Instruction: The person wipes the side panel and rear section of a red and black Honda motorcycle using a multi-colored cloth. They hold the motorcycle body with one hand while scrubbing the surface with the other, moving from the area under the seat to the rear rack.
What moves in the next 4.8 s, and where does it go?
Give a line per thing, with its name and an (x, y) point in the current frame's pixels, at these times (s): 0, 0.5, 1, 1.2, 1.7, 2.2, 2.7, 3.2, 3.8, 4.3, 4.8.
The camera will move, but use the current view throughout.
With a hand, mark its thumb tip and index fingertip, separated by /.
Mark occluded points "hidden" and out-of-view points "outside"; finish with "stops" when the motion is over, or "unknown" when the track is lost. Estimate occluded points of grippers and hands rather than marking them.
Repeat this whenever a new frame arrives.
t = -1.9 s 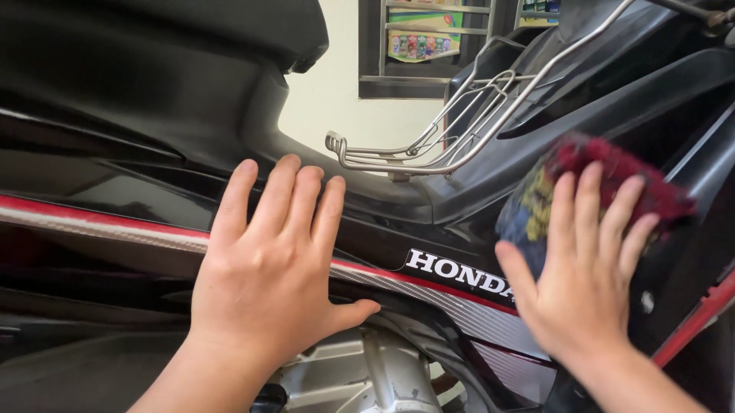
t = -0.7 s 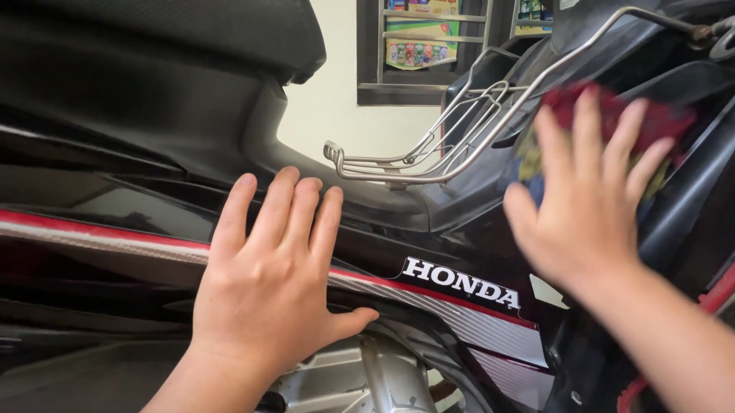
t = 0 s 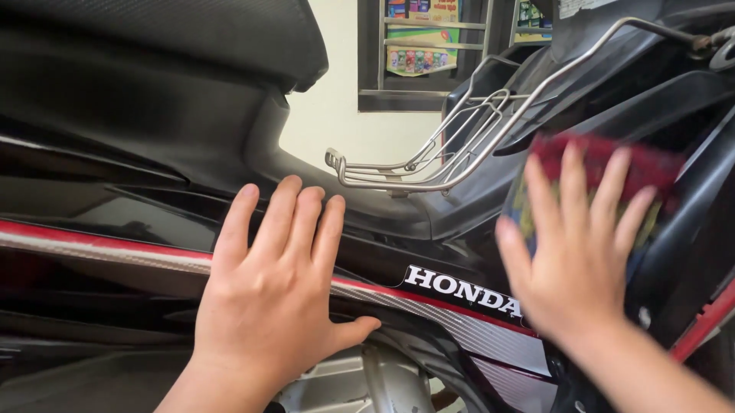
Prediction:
red, yellow and blue cloth: (591, 206) (590, 203) (593, 207) (583, 231) (570, 245) (566, 254) (579, 256) (578, 257) (580, 217) (581, 218) (577, 234)
right hand: (502, 226)/(532, 161) (499, 227)/(532, 158) (506, 248)/(536, 157) (500, 267)/(525, 183) (491, 274)/(511, 206) (485, 289)/(506, 217) (494, 289)/(519, 219) (498, 291)/(518, 223) (497, 239)/(538, 164) (499, 237)/(536, 167) (499, 256)/(531, 185)

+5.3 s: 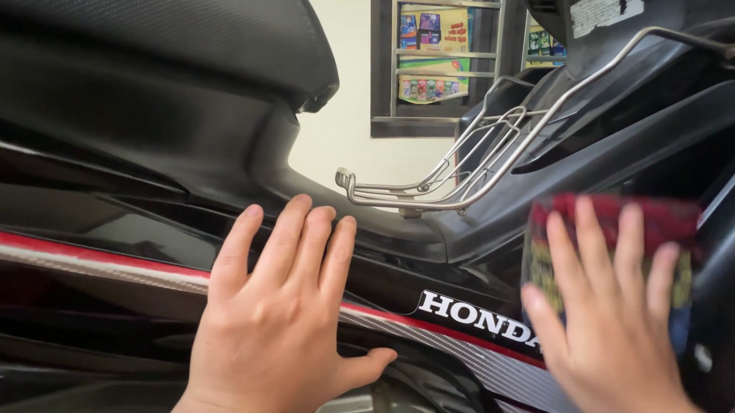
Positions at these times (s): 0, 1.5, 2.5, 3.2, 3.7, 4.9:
red, yellow and blue cloth: (610, 270) (616, 252) (597, 251) (621, 187) (607, 185) (577, 250)
right hand: (528, 297)/(555, 221) (537, 272)/(550, 203) (520, 279)/(541, 203) (544, 210)/(592, 128) (540, 215)/(544, 145) (506, 282)/(517, 219)

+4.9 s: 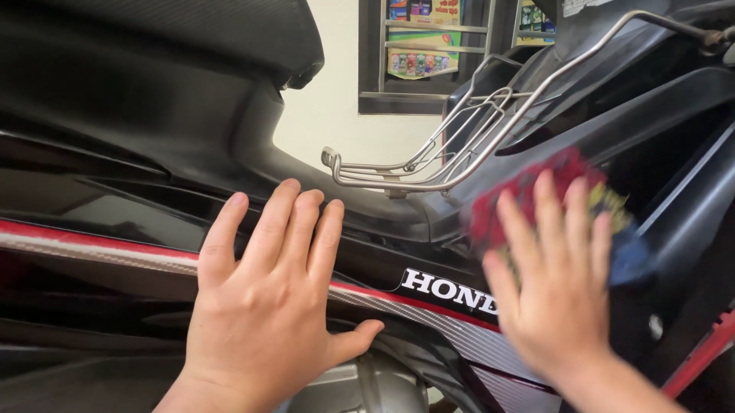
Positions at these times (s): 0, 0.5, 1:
right hand: (489, 259)/(502, 198) (488, 256)/(503, 193) (498, 265)/(517, 201)

